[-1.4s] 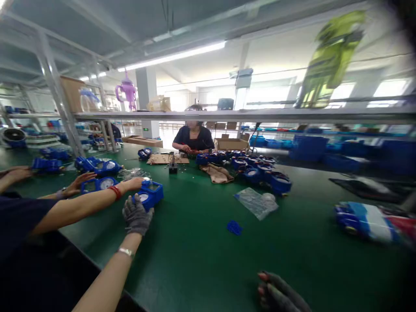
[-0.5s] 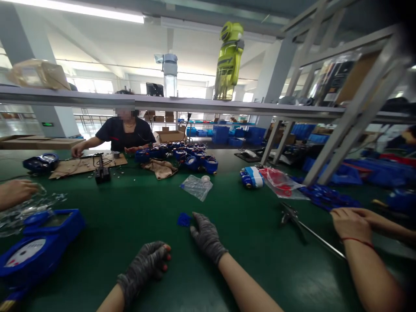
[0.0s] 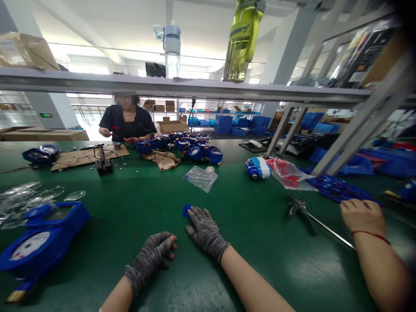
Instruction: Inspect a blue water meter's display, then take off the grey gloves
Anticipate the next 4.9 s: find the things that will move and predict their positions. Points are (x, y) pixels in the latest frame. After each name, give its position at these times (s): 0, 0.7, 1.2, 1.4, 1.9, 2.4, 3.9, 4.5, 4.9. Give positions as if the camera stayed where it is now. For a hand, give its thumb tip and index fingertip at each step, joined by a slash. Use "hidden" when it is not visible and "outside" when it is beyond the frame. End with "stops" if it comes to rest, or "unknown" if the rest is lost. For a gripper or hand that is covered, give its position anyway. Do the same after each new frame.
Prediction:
pile of small blue plastic plugs: (187, 211) (190, 213) (195, 214) (194, 214) (193, 215) (187, 216) (190, 215) stops
left hand: (177, 236)/(176, 238) (175, 236)/(174, 232) (197, 208)/(193, 199) (200, 218)/(197, 206) (194, 243)/(192, 224) (185, 239)/(179, 219) (185, 239)/(182, 218) (184, 231)/(180, 216) (186, 233)/(184, 216)
right hand: (188, 226)/(189, 210) (203, 220)/(204, 207) (211, 210)/(207, 204) (209, 210)/(205, 205) (203, 216)/(201, 209) (191, 222)/(190, 208) (195, 232)/(192, 220) (195, 226)/(196, 214) (196, 224)/(197, 213)

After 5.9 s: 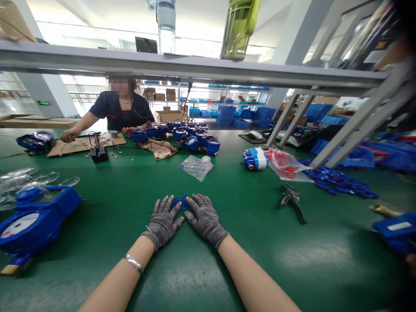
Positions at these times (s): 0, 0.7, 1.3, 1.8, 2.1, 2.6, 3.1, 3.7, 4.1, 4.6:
left hand: (181, 218)/(181, 202) (180, 215)/(177, 200) (180, 213)/(175, 200) (178, 223)/(172, 201) (172, 205)/(166, 194) (168, 212)/(167, 207) (171, 209)/(173, 205) (179, 216)/(180, 202) (180, 216)/(180, 204) (177, 212)/(175, 201)
right hand: (187, 212)/(187, 199) (186, 210)/(188, 197) (184, 212)/(185, 198) (186, 210)/(187, 203) (189, 209)/(190, 200) (195, 207)/(194, 204) (195, 207)/(192, 205) (194, 209)/(189, 206) (193, 210)/(189, 207) (189, 210)/(188, 203)

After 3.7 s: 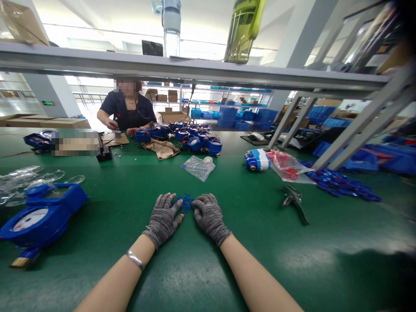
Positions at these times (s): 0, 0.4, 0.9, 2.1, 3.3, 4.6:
right hand: (196, 209)/(192, 205) (196, 210)/(191, 207) (191, 209)/(191, 203) (189, 210)/(189, 203) (189, 210)/(190, 200) (187, 208)/(190, 194)

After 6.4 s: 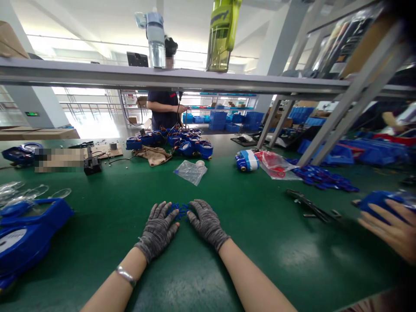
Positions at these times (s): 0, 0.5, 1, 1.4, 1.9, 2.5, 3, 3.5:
blue water meter with LCD display: (389, 211) (389, 211) (272, 206) (230, 204) (187, 298) (184, 291) (185, 283) (183, 281)
left hand: (176, 223)/(178, 211) (178, 225)/(179, 211) (174, 218)/(177, 206) (172, 217)/(174, 206) (175, 274)/(164, 230) (175, 277)/(155, 242) stops
right hand: (189, 212)/(191, 203) (185, 219)/(185, 210) unknown

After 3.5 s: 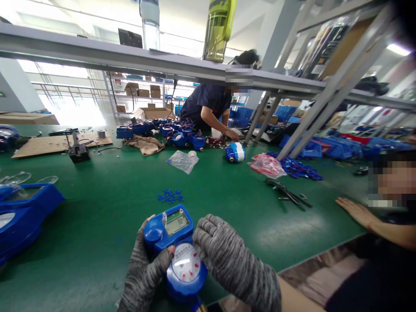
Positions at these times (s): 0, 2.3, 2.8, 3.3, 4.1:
blue water meter with LCD display: (178, 247) (160, 235) (160, 228) (157, 231) (156, 246)
left hand: (172, 242)/(153, 219) (148, 233)/(140, 218) unknown
right hand: (195, 244)/(195, 243) (153, 241)/(155, 241) (144, 257)/(147, 246) (145, 275)/(152, 252) (185, 195)/(185, 196)

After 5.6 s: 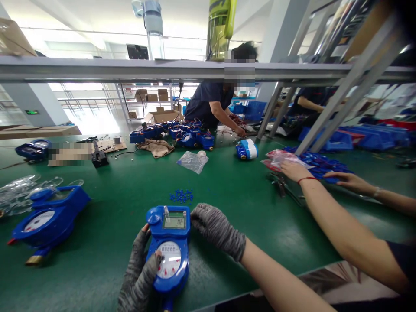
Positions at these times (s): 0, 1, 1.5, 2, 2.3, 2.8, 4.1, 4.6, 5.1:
blue water meter with LCD display: (170, 244) (168, 245) (169, 243) (164, 241) (166, 242) (169, 242) (167, 253) (168, 252) (154, 262)
left hand: (158, 243)/(147, 224) (159, 242)/(148, 222) (156, 245)/(150, 224) (162, 275)/(152, 238) (162, 259)/(148, 233) (150, 231)/(150, 218) (151, 226)/(150, 215) (148, 229)/(152, 220) (142, 301)/(131, 253)
right hand: (192, 219)/(191, 220) (187, 221)/(184, 223) (197, 190)/(195, 187) (199, 194)/(199, 195) (204, 200)/(203, 200) (201, 211)/(198, 210) (199, 235)/(194, 233) (193, 239)/(186, 233) (178, 228)/(173, 219)

